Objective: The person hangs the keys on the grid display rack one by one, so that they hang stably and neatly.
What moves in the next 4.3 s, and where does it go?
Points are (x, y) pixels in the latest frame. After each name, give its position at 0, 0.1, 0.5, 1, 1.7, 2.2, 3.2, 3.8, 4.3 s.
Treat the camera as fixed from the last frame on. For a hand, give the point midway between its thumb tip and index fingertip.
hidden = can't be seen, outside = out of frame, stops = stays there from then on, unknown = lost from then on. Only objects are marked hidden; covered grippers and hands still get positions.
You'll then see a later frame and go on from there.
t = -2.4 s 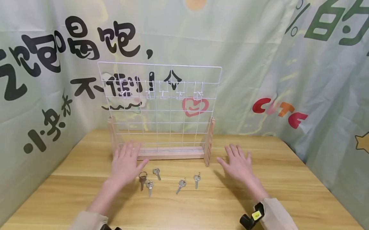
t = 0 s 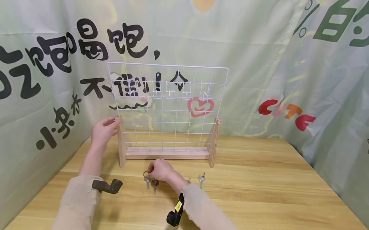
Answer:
silver key with large ring: (147, 180) (147, 180) (148, 180) (147, 183) (143, 145) (137, 116) (132, 105) stops
right hand: (150, 176) (150, 176) (150, 176) (150, 174) (146, 138) (140, 105) (135, 95) (141, 111) (151, 143)

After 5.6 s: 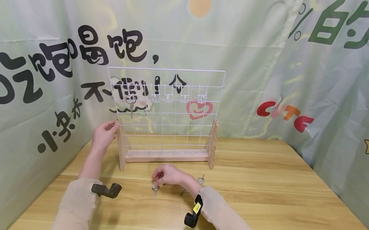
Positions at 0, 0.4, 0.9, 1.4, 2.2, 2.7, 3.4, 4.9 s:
silver key with small ring: (155, 189) (155, 190) (152, 191) (152, 188) (162, 169) (160, 148) (160, 121) (153, 106)
right hand: (156, 184) (158, 191) (158, 191) (156, 184) (159, 163) (160, 140) (161, 109) (160, 93)

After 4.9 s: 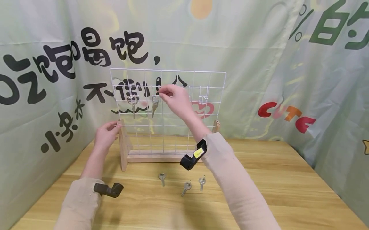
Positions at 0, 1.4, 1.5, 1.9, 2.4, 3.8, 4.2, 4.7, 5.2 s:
silver key with small ring: (162, 179) (162, 179) (162, 179) (162, 179) (162, 178) (162, 169) (167, 156) (171, 140) (171, 128)
right hand: (161, 94) (170, 158) (168, 162) (164, 174) (163, 179) (164, 165) (170, 152) (173, 133) (174, 120)

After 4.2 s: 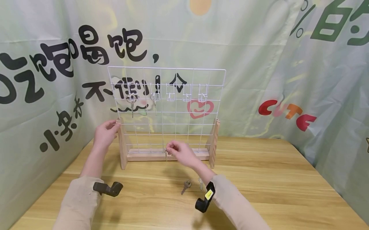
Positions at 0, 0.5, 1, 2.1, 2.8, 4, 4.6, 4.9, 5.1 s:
silver key with small ring: (166, 155) (170, 139) (170, 126) (167, 107) stops
right hand: (169, 150) (173, 132) (173, 118) (173, 97) (172, 100) (194, 144) (195, 170) (192, 180) (191, 182)

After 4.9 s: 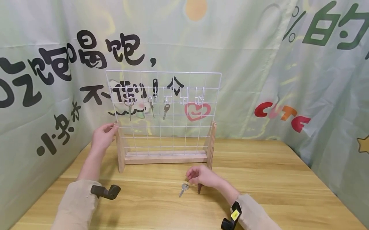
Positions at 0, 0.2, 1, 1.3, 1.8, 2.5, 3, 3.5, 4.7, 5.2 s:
round-headed silver key with small ring: (184, 189) (184, 189) (184, 187) (186, 181) (191, 162) (189, 141) (185, 120) (184, 109) stops
right hand: (190, 181) (189, 184) (190, 183) (190, 176) (193, 157) (191, 133) (190, 111) (189, 100) (191, 118) (204, 143)

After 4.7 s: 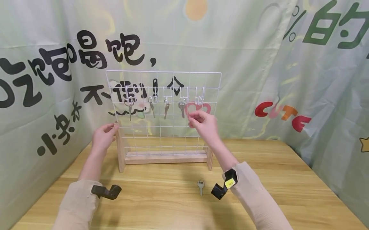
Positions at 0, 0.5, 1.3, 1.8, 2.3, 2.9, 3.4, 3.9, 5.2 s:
silver key with small ring: (201, 187) (201, 187) (201, 187) (200, 186) (201, 189) (205, 184) (205, 165) (202, 149) (206, 107)
right hand: (191, 118) (204, 143) (205, 174) (203, 182) (204, 184) (207, 177) (208, 160) (207, 143) (207, 98)

